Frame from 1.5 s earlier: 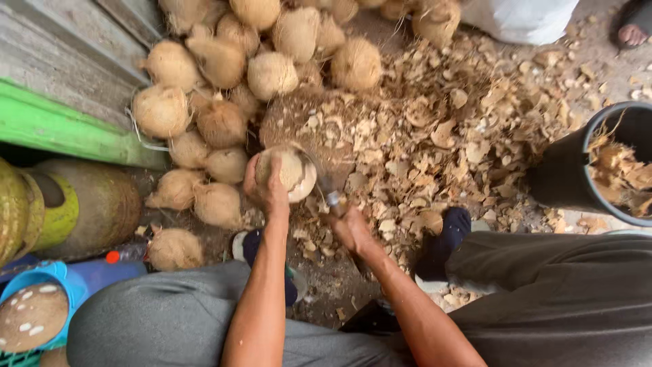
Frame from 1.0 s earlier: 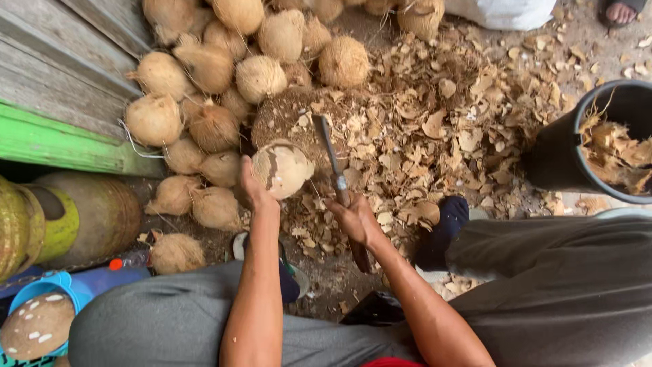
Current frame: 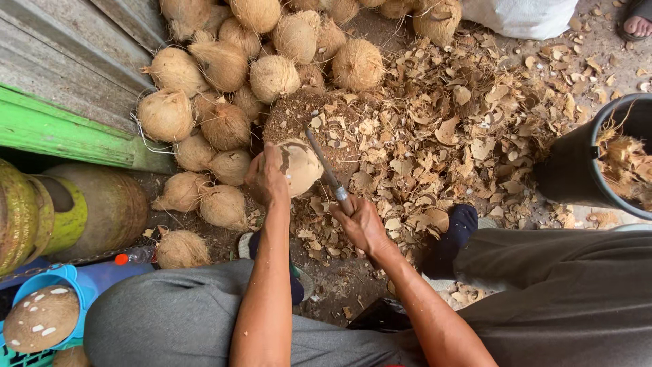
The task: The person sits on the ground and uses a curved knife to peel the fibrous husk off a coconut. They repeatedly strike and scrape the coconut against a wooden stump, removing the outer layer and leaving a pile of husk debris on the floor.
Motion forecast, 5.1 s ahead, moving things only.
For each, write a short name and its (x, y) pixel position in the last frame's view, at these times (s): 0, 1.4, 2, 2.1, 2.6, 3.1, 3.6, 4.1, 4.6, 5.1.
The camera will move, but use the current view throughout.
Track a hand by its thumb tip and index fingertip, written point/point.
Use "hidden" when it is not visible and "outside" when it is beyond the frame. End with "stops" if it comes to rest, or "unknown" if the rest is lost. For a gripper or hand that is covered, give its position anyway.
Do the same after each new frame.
wooden-handled machete knife: (339, 191) (347, 187) (347, 186) (348, 186) (352, 182) (349, 179) (344, 181) (347, 185) (348, 188) (340, 198)
left hand: (269, 147)/(272, 154) (262, 152)/(271, 157) (284, 139)/(277, 147) (282, 136)/(275, 143) (281, 144)/(279, 148) (282, 140)/(278, 144) (266, 142)/(273, 148) (274, 146)/(278, 153) (282, 134)/(288, 139) (273, 145)/(278, 149)
right hand: (334, 209)/(348, 221) (341, 210)/(346, 209) (336, 204)/(345, 219) (336, 200)/(344, 213) (345, 205)/(343, 209) (336, 198)/(355, 213) (335, 206)/(340, 216) (335, 203)/(335, 211) (338, 186)/(343, 204) (334, 204)/(337, 202)

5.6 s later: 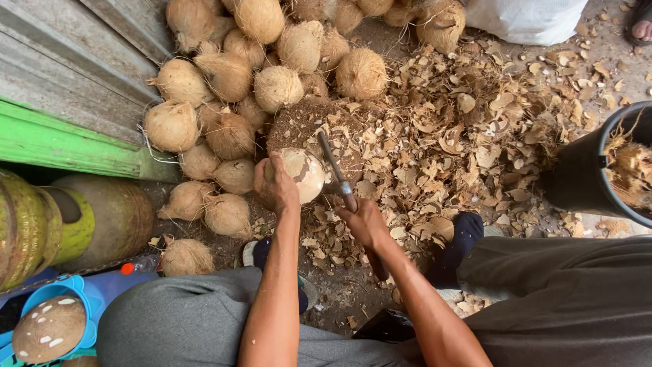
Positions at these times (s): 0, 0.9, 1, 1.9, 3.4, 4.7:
wooden-handled machete knife: (344, 188) (336, 194) (331, 199) (339, 197) (351, 184) (345, 182)
left hand: (269, 151)/(279, 165) (261, 154)/(271, 157) (260, 157)/(268, 157) (261, 158)/(265, 156) (259, 150)/(263, 157) (252, 158)/(255, 164)
right hand: (340, 213)/(342, 217) (326, 210)/(337, 227) (323, 207)/(338, 227) (329, 213)/(341, 220) (330, 196)/(341, 214) (335, 206)/(341, 214)

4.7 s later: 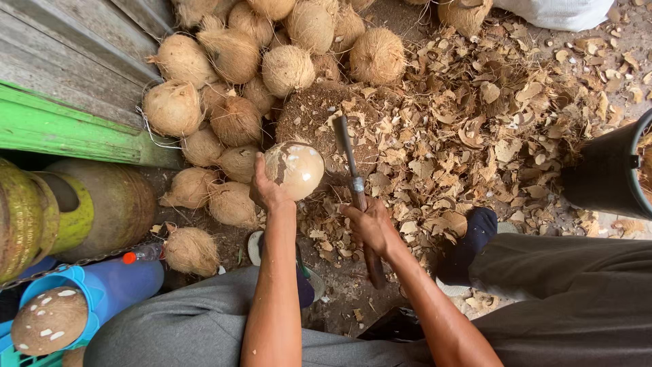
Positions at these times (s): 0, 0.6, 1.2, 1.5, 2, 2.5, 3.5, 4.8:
partly shelled coconut: (293, 171) (297, 179) (307, 170) (312, 167) (311, 157) (310, 169) (304, 174) (304, 161)
wooden-handled machete knife: (358, 185) (361, 190) (373, 191) (375, 187) (358, 184) (360, 192) (361, 192) (364, 186)
left hand: (259, 155)/(262, 159) (269, 146)/(278, 143) (295, 154)/(277, 145) (296, 139)/(296, 140) (296, 131)/(290, 131) (295, 140)/(293, 143) (285, 145)/(289, 149) (282, 141)/(286, 146)
right hand: (346, 209)/(351, 218) (348, 212)/(356, 222) (360, 210)/(367, 217) (357, 201)/(371, 214) (345, 201)/(355, 217) (347, 203)/(352, 214) (345, 208)/(347, 217) (346, 208)/(354, 220)

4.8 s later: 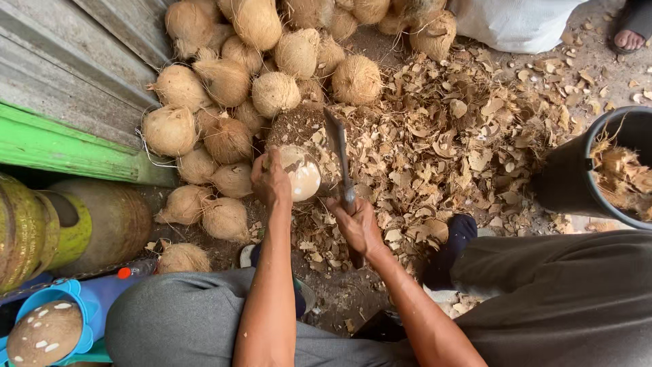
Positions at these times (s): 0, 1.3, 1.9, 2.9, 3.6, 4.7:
wooden-handled machete knife: (347, 191) (339, 200) (341, 205) (342, 198) (331, 200) (330, 202)
right hand: (332, 211)/(340, 223) (332, 221)/(334, 226) (330, 219)/(337, 223) (329, 205)/(330, 213) (320, 214)/(330, 229) (323, 217)/(331, 228)

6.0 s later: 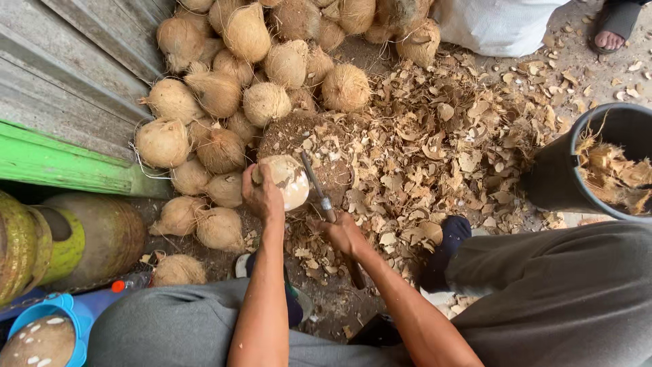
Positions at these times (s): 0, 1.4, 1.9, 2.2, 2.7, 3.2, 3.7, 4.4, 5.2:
partly shelled coconut: (282, 183) (289, 182) (286, 182) (290, 181) (281, 182) (284, 185) (275, 184) (289, 172) (288, 174)
wooden-handled machete knife: (326, 203) (335, 204) (325, 203) (340, 198) (332, 204) (332, 206) (330, 206) (354, 188) (346, 182)
left hand: (260, 160)/(259, 162) (272, 156)/(272, 161) (269, 158)/(270, 166) (270, 158)/(270, 163) (256, 164)/(264, 168) (264, 161)/(266, 166) (246, 165)/(256, 176) (288, 154)/(263, 151) (269, 153)/(271, 157)
right hand: (314, 220)/(320, 224) (324, 221)/(337, 230) (318, 217)/(336, 229) (326, 208)/(337, 223) (323, 214)/(336, 211) (320, 222)/(334, 232) (322, 226)/(326, 226) (343, 202)/(351, 207) (331, 199)/(331, 208)

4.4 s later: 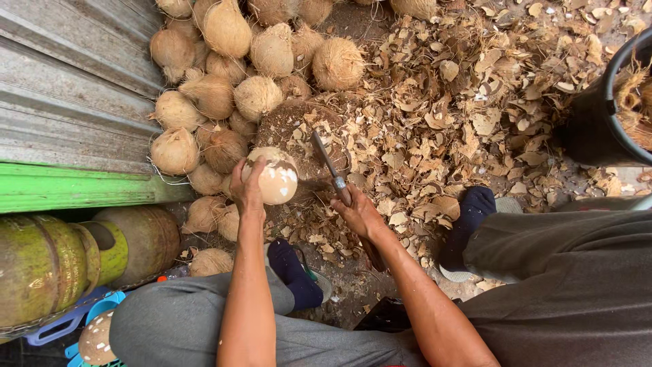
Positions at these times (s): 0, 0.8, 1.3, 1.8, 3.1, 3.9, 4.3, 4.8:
partly shelled coconut: (271, 175) (271, 178) (270, 174) (270, 181) (265, 180) (267, 184) (264, 176) (272, 189)
wooden-handled machete knife: (339, 183) (321, 183) (313, 192) (309, 196) (312, 191) stops
left hand: (264, 160)/(245, 158) (246, 161)/(253, 163) (250, 154)/(255, 160) (246, 153)/(256, 158) (244, 161)/(244, 158) (248, 165)/(249, 162) (248, 165)/(231, 157) (263, 178)/(251, 173)
right hand: (328, 200)/(340, 203) (306, 204)/(310, 211) (302, 198)/(305, 215) (304, 209)/(310, 216) (300, 212)/(306, 209) (300, 212)/(299, 212) (305, 221)/(315, 227) (305, 214)/(314, 211)

